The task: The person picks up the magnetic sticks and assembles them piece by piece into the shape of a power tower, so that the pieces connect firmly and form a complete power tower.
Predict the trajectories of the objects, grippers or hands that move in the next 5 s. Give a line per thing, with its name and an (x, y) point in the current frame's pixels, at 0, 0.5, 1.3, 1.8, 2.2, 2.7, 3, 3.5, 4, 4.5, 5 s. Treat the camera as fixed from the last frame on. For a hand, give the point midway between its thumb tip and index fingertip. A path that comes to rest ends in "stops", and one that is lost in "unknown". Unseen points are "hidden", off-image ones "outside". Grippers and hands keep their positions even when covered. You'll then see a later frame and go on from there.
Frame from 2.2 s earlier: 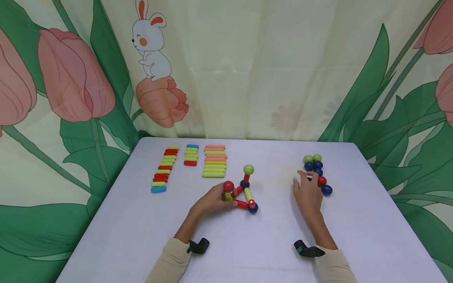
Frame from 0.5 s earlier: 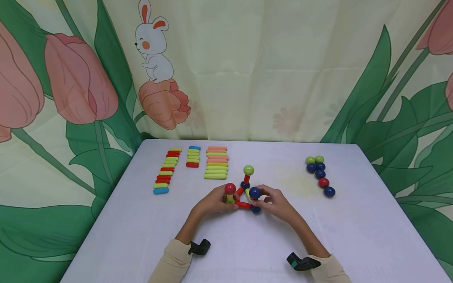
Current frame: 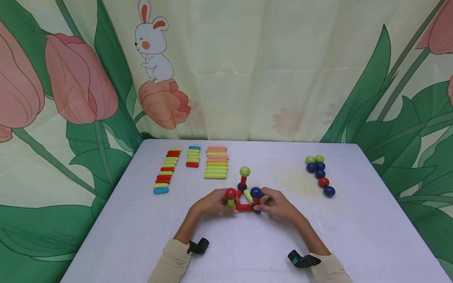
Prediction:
magnetic stick-and-ball tower frame: (243, 197) (242, 201) (221, 200) (211, 200) (211, 197) (214, 198) stops
dark blue magnetic ball: (256, 193) (255, 186) (232, 185) (220, 184) (220, 184) (224, 185) (225, 188) (223, 190) (227, 185) (229, 180) (226, 179)
long lime-green magnetic stick: (215, 176) (215, 176) (215, 176) (215, 176) (214, 178) (215, 179) (214, 183) (214, 183) (216, 186) stops
left hand: (240, 208) (225, 199) (219, 196) (208, 195) (206, 191) (209, 191) (210, 191) (210, 187) (210, 187) (210, 194) (212, 197)
right hand: (257, 205) (256, 200) (239, 183) (223, 178) (224, 183) (225, 186) (226, 190) (227, 189) (224, 194) stops

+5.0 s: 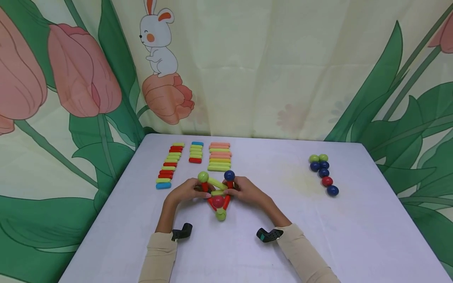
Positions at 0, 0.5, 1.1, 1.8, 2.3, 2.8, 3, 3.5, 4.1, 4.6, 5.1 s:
magnetic stick-and-ball tower frame: (219, 195) (219, 196) (218, 200) (219, 201) (219, 205) (221, 213) (221, 213) (220, 215) (220, 216) (223, 216) (224, 205)
dark blue magnetic ball: (229, 175) (225, 173) (222, 176) (222, 177) (222, 181) (225, 187) (226, 187) (223, 189) (222, 191) (219, 191) (212, 183)
long lime-green magnetic stick: (217, 184) (215, 186) (215, 191) (215, 192) (215, 197) (217, 203) (217, 203) (216, 207) (215, 208) (215, 210) (215, 203)
long lime-green magnetic stick: (219, 168) (219, 168) (219, 168) (219, 173) (226, 176) (229, 176) (232, 175) (236, 170) (238, 170) (239, 170) (239, 175)
left hand: (214, 193) (214, 198) (207, 204) (226, 188) (229, 194) (231, 202) (231, 202) (228, 203) (228, 204) (225, 207) (219, 196)
right hand: (225, 190) (230, 187) (228, 174) (230, 177) (233, 179) (236, 179) (237, 179) (242, 177) (243, 177) (243, 177) (242, 183)

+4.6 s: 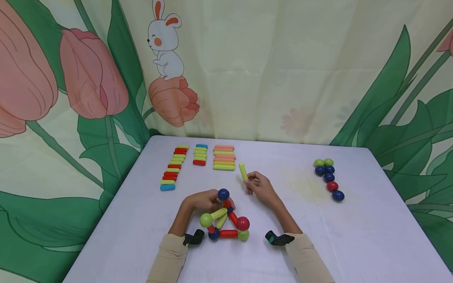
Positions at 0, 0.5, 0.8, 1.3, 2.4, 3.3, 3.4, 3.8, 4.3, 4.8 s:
magnetic stick-and-ball tower frame: (226, 219) (227, 209) (229, 203) (229, 203) (230, 204) (224, 194) (223, 194) (221, 194) (220, 194) (217, 199)
dark blue magnetic ball: (223, 194) (216, 186) (216, 182) (216, 182) (224, 180) (207, 183) (204, 187) (203, 189) (202, 186) (200, 200)
long lime-green magnetic stick: (219, 213) (218, 205) (220, 200) (220, 200) (221, 202) (220, 202) (221, 201) (220, 202) (218, 202) (221, 207)
long lime-green magnetic stick: (243, 173) (243, 178) (239, 183) (237, 186) (235, 193) (222, 185) (218, 185) (216, 186) (215, 186) (210, 194)
long lime-green magnetic stick: (224, 167) (224, 167) (224, 167) (224, 167) (224, 167) (224, 167) (224, 167) (224, 167) (223, 170) (229, 178)
left hand: (228, 210) (222, 198) (222, 194) (225, 193) (227, 193) (215, 197) (212, 201) (210, 203) (212, 202) (206, 199)
right hand: (247, 180) (246, 186) (245, 191) (244, 193) (244, 194) (241, 187) (239, 185) (234, 172) (233, 176) (232, 180)

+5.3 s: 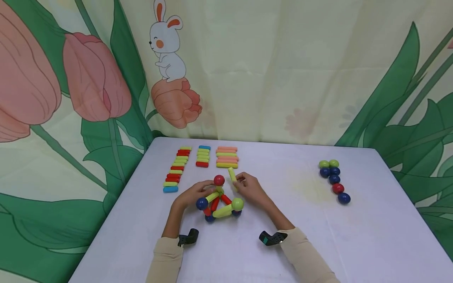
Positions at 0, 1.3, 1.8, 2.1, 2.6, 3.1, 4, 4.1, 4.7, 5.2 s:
magnetic stick-and-ball tower frame: (220, 201) (219, 203) (219, 203) (219, 203) (226, 195) (236, 189) (235, 191) (237, 192) (246, 191) (249, 191)
dark blue magnetic ball: (202, 204) (201, 205) (201, 205) (200, 205) (213, 202) (231, 197) (228, 199) (229, 200) (240, 199) (238, 197)
long lime-green magnetic stick: (223, 211) (222, 213) (222, 213) (222, 214) (233, 201) (245, 190) (243, 194) (244, 195) (254, 193) (255, 196)
long lime-green magnetic stick: (212, 197) (212, 199) (212, 199) (211, 199) (216, 193) (225, 191) (224, 191) (225, 191) (235, 191) hidden
long lime-green magnetic stick: (232, 175) (228, 193) (226, 195) (226, 195) (229, 187) (235, 180) (235, 182) (237, 182) (246, 181) (250, 182)
short light blue magnetic stick: (171, 189) (171, 189) (171, 189) (171, 189) (171, 189) (171, 189) (172, 189) (171, 191) (181, 187) (232, 184)
left hand: (219, 189) (223, 189) (223, 190) (223, 190) (218, 185) (179, 187) (174, 193) (174, 194) (187, 187) (235, 181)
right hand: (236, 183) (233, 199) (232, 201) (235, 210) (240, 197) (250, 185) (248, 190) (249, 190) (258, 189) (261, 193)

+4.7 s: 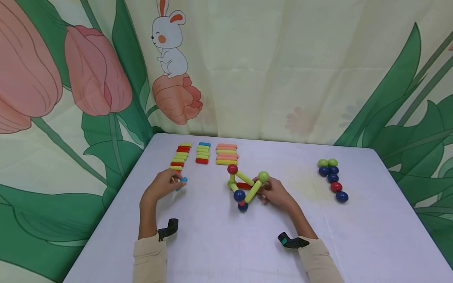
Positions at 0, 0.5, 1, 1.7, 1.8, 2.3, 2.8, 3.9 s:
dark blue magnetic ball: (239, 196) (237, 194) (238, 193) (238, 194) (238, 193) (239, 194) (236, 192) (238, 170)
long lime-green magnetic stick: (246, 178) (250, 179) (250, 179) (251, 180) (251, 179) (252, 181) (252, 181) (262, 182)
short light blue magnetic stick: (181, 183) (232, 181) (237, 181) (238, 181) (239, 181) (240, 181) (240, 180) (251, 168)
left hand: (186, 183) (234, 178) (239, 178) (240, 167) (240, 167) (240, 168) (229, 166) (212, 171)
right hand: (257, 186) (260, 190) (262, 191) (263, 191) (262, 192) (263, 193) (262, 196) (264, 191)

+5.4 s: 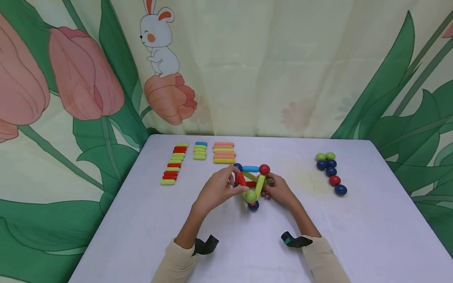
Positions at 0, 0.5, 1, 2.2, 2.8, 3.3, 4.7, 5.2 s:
magnetic stick-and-ball tower frame: (251, 185) (251, 184) (249, 182) (247, 183) (244, 184) (243, 189) (248, 188) (249, 186)
dark blue magnetic ball: (238, 167) (238, 166) (239, 162) (244, 163) (250, 165) (250, 169) (263, 175) (264, 174)
long lime-green magnetic stick: hidden hidden hidden (239, 182) (240, 178) (239, 182) (246, 179) (248, 178)
long lime-green magnetic stick: (260, 185) (259, 186) (256, 185) (250, 190) (241, 191) (240, 196) (240, 191) (240, 191)
short light blue magnetic stick: (251, 169) (250, 168) (252, 166) (253, 172) (253, 176) (252, 182) (256, 186) (257, 184)
short red magnetic stick: (241, 179) (241, 177) (240, 176) (238, 174) (239, 170) (239, 174) (248, 173) (250, 172)
short red magnetic stick: (169, 178) (169, 178) (169, 178) (169, 178) (169, 178) (173, 178) (231, 178) (240, 183)
left hand: (246, 183) (253, 194) (250, 190) (240, 183) (200, 172) (176, 180) (230, 168) (240, 172)
right hand: (261, 182) (262, 182) (261, 182) (259, 191) (259, 186) (257, 180) (260, 184) (262, 184)

